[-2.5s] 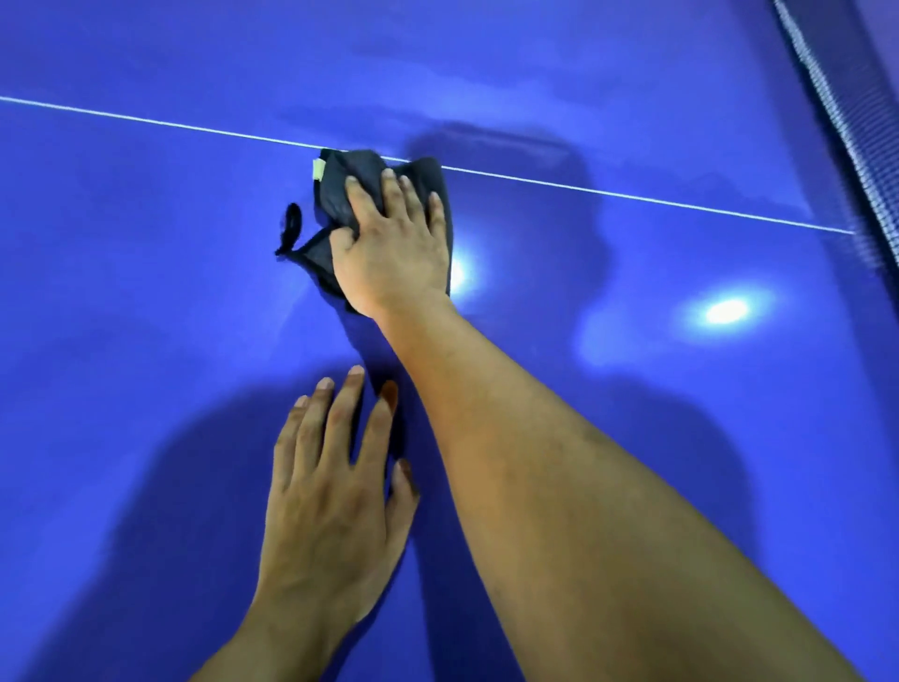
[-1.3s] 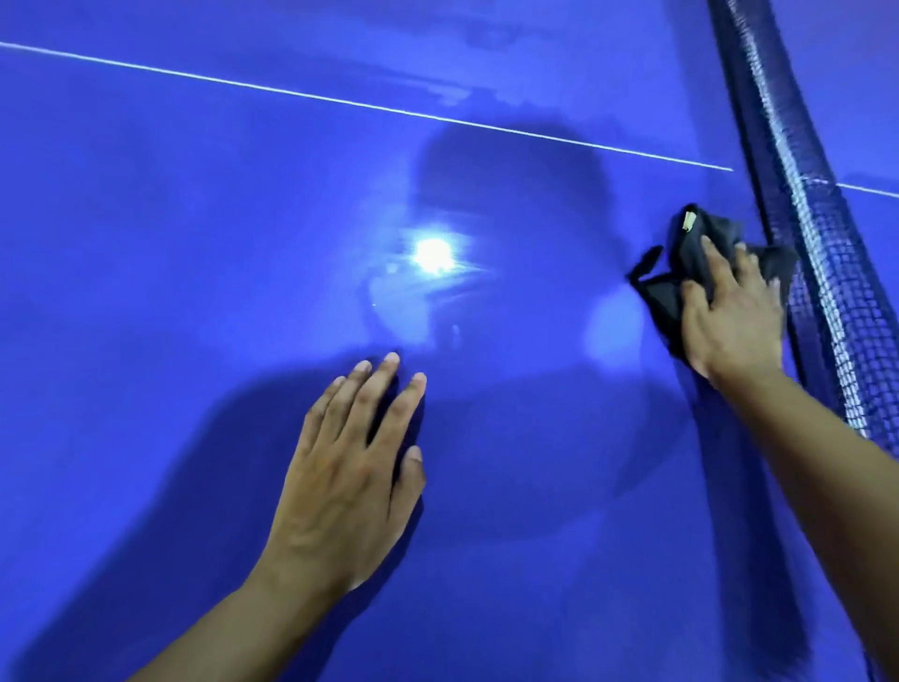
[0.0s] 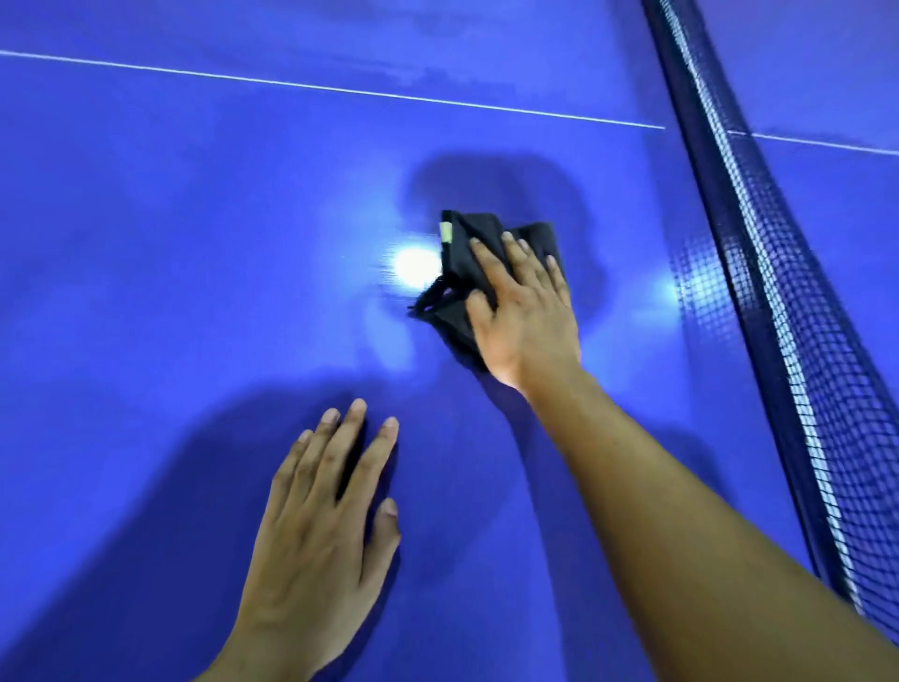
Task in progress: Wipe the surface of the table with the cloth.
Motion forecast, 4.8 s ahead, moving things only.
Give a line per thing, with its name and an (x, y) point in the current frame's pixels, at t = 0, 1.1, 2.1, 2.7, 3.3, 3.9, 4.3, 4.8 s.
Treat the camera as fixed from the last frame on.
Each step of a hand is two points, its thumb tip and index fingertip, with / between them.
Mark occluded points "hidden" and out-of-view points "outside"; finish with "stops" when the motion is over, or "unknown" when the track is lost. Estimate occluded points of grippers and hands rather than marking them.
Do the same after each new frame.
dark grey cloth: (489, 281) (476, 359) (558, 455) (713, 481) (220, 355) (231, 522) (700, 580) (764, 616)
left hand: (384, 504)/(385, 428) outside/(160, 630) outside/(316, 659) outside/(149, 655) outside outside outside outside
right hand: (477, 292)/(483, 239) (448, 376)/(467, 315) (540, 475)/(556, 406) (694, 502)/(725, 445) (199, 376)/(202, 312) (226, 553)/(197, 482) (693, 609)/(700, 531) (743, 649)/(747, 551)

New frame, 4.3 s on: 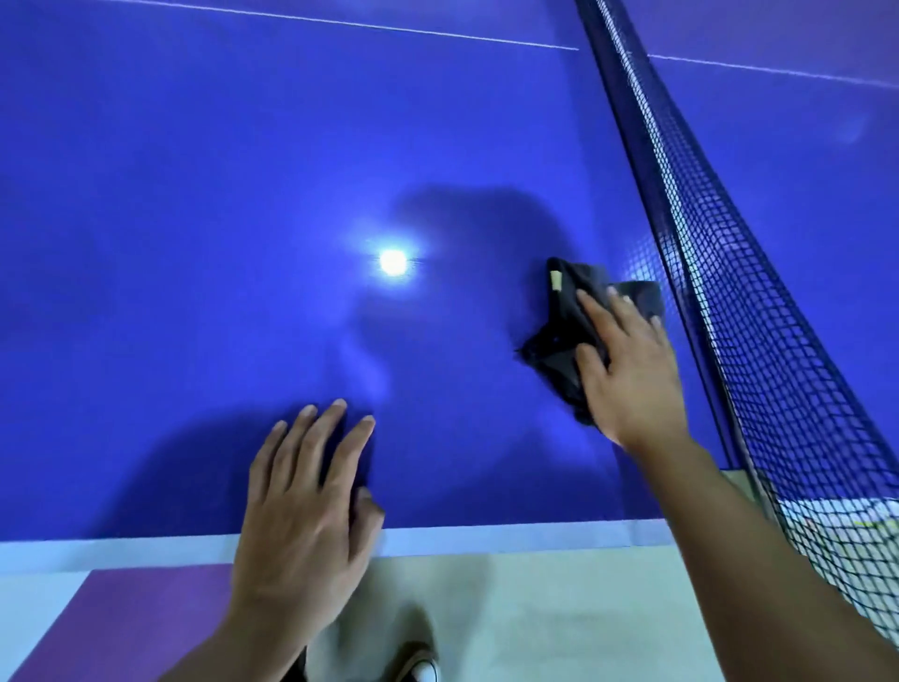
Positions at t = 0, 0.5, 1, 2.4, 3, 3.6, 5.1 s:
dark grey cloth: (590, 329) (634, 344) (230, 341) (639, 427) (7, 490) outside (116, 36)
left hand: (354, 489)/(355, 428) (345, 500)/(361, 439) outside (275, 641)/(279, 545) outside outside outside
right hand: (585, 348)/(589, 296) (616, 359)/(626, 313) (210, 365)/(219, 299) (627, 450)/(648, 396) outside/(16, 446) outside (95, 44)/(109, 16)

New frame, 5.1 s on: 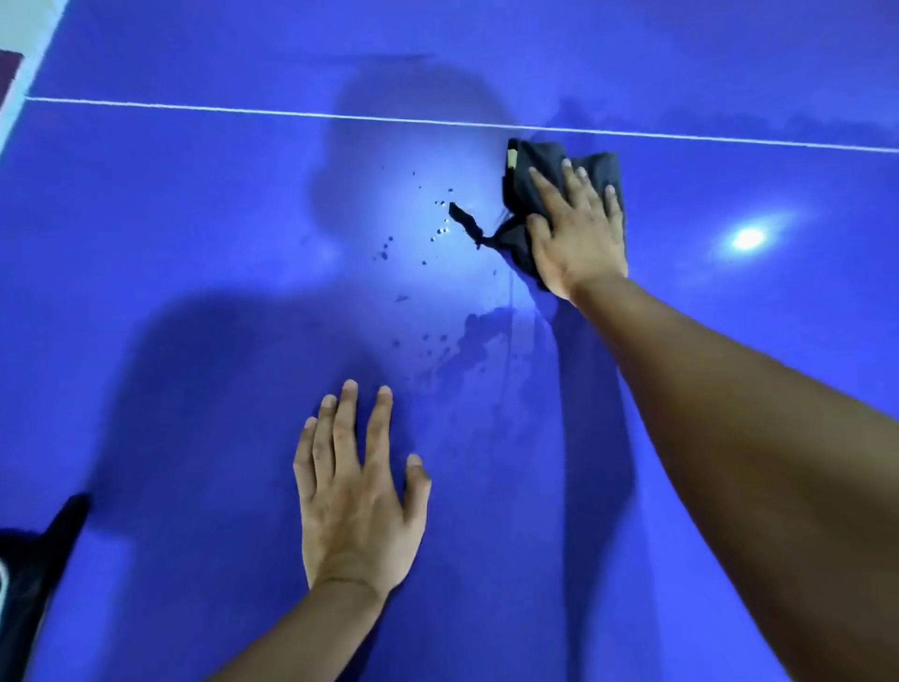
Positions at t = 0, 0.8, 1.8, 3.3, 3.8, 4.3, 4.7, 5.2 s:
dark grey cloth: (558, 204) outside (415, 511) (377, 289) (274, 653) outside (199, 545) outside
left hand: (406, 458)/(376, 399) (367, 623)/(355, 555) (290, 538)/(301, 471) (304, 403)/(318, 361) outside outside outside outside
right hand: (539, 218)/(539, 173) outside/(467, 654) (390, 533)/(395, 454) (356, 310)/(347, 254) outside/(242, 600) outside (157, 574)/(168, 494) outside

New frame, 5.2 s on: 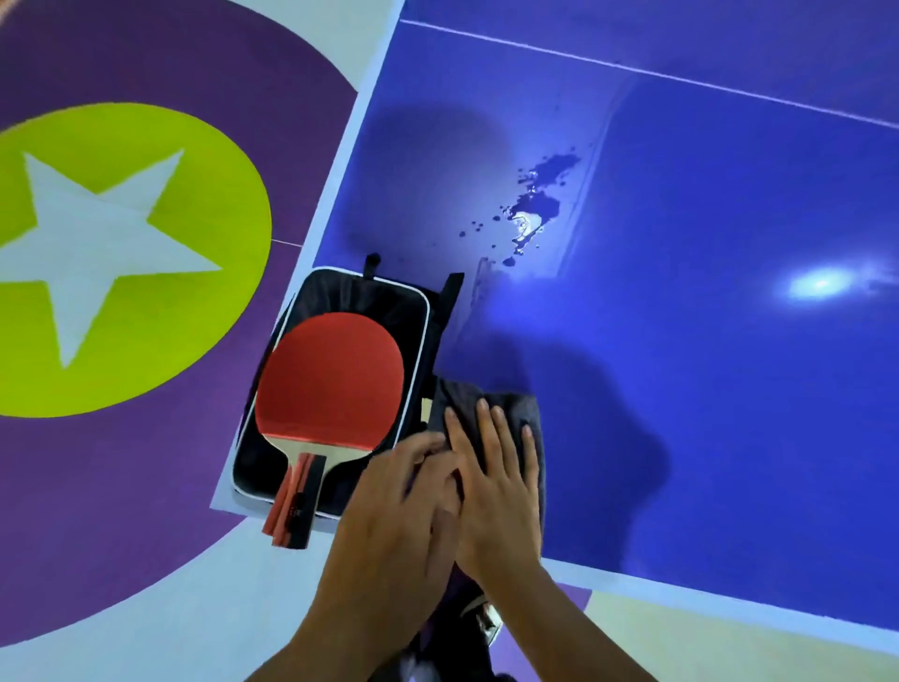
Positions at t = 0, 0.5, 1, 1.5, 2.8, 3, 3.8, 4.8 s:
dark grey cloth: (482, 443) (596, 263) (477, 195) (356, 193) (420, 129) (563, 143) (404, 65) (547, 132)
left hand: (443, 496)/(457, 458) (359, 340)/(350, 297) (360, 326)/(358, 308) (348, 312)/(343, 301) (382, 204)/(372, 184) (433, 184)/(429, 162) (428, 173)/(429, 151) (486, 175)/(476, 153)
right hand: (448, 475)/(461, 412) (569, 264)/(596, 226) (448, 203)/(465, 161) (344, 206)/(332, 169) (408, 138)/(403, 103) (545, 148)/(556, 116) (385, 73)/(373, 42) (537, 146)/(523, 109)

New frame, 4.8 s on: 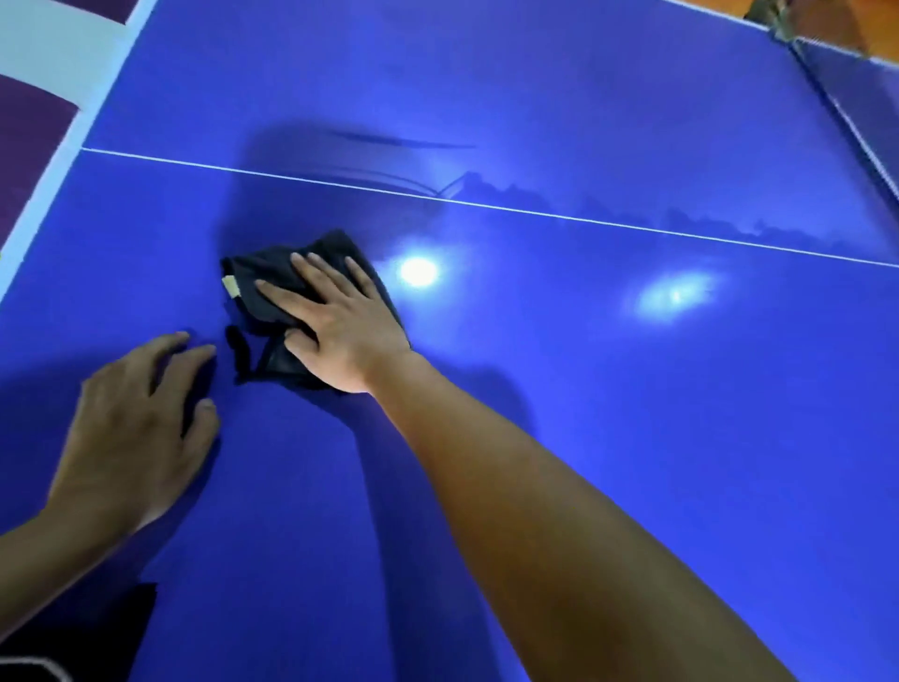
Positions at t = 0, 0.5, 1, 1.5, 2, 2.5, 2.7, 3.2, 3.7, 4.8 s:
dark grey cloth: (309, 305) (650, 254) (627, 253) (160, 217) (168, 227) (576, 291) (667, 327) (528, 338) outside (697, 479)
left hand: (205, 397)/(200, 352) (370, 387)/(350, 341) (302, 411)/(277, 364) (191, 462)/(142, 375) (166, 455)/(123, 366) (371, 476)/(337, 418) (389, 477)/(353, 412) (190, 552)/(171, 488) outside outside/(383, 644)
right hand: (295, 328)/(269, 280) (628, 255)/(642, 226) (602, 251)/(625, 229) (118, 237)/(128, 182) (143, 246)/(147, 198) (558, 298)/(568, 259) (648, 335)/(663, 299) (505, 348)/(524, 301) outside (682, 501)/(693, 447)

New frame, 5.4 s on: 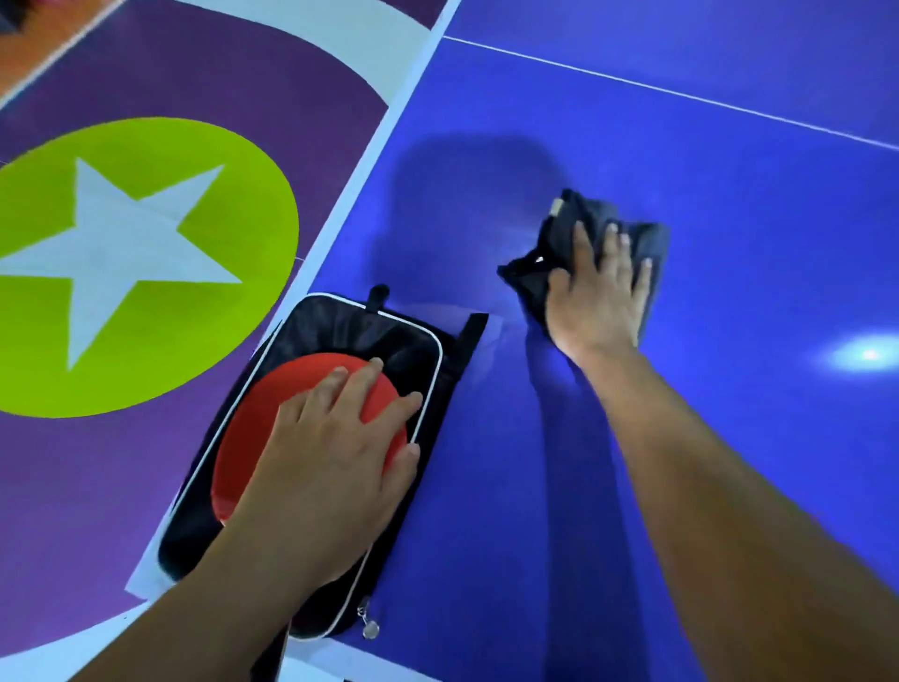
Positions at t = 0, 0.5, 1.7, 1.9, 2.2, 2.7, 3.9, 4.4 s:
dark grey cloth: (590, 263) (484, 266) outside outside (630, 459) (562, 497) (438, 608) (529, 399)
left hand: (416, 444)/(417, 395) (401, 461)/(406, 421) (541, 672)/(539, 580) outside/(561, 594) outside outside outside/(314, 672) (342, 465)/(354, 413)
right hand: (566, 273)/(591, 227) (469, 278)/(465, 230) outside outside (593, 478)/(626, 419) (532, 526)/(553, 457) (385, 646)/(423, 558) (498, 420)/(522, 360)

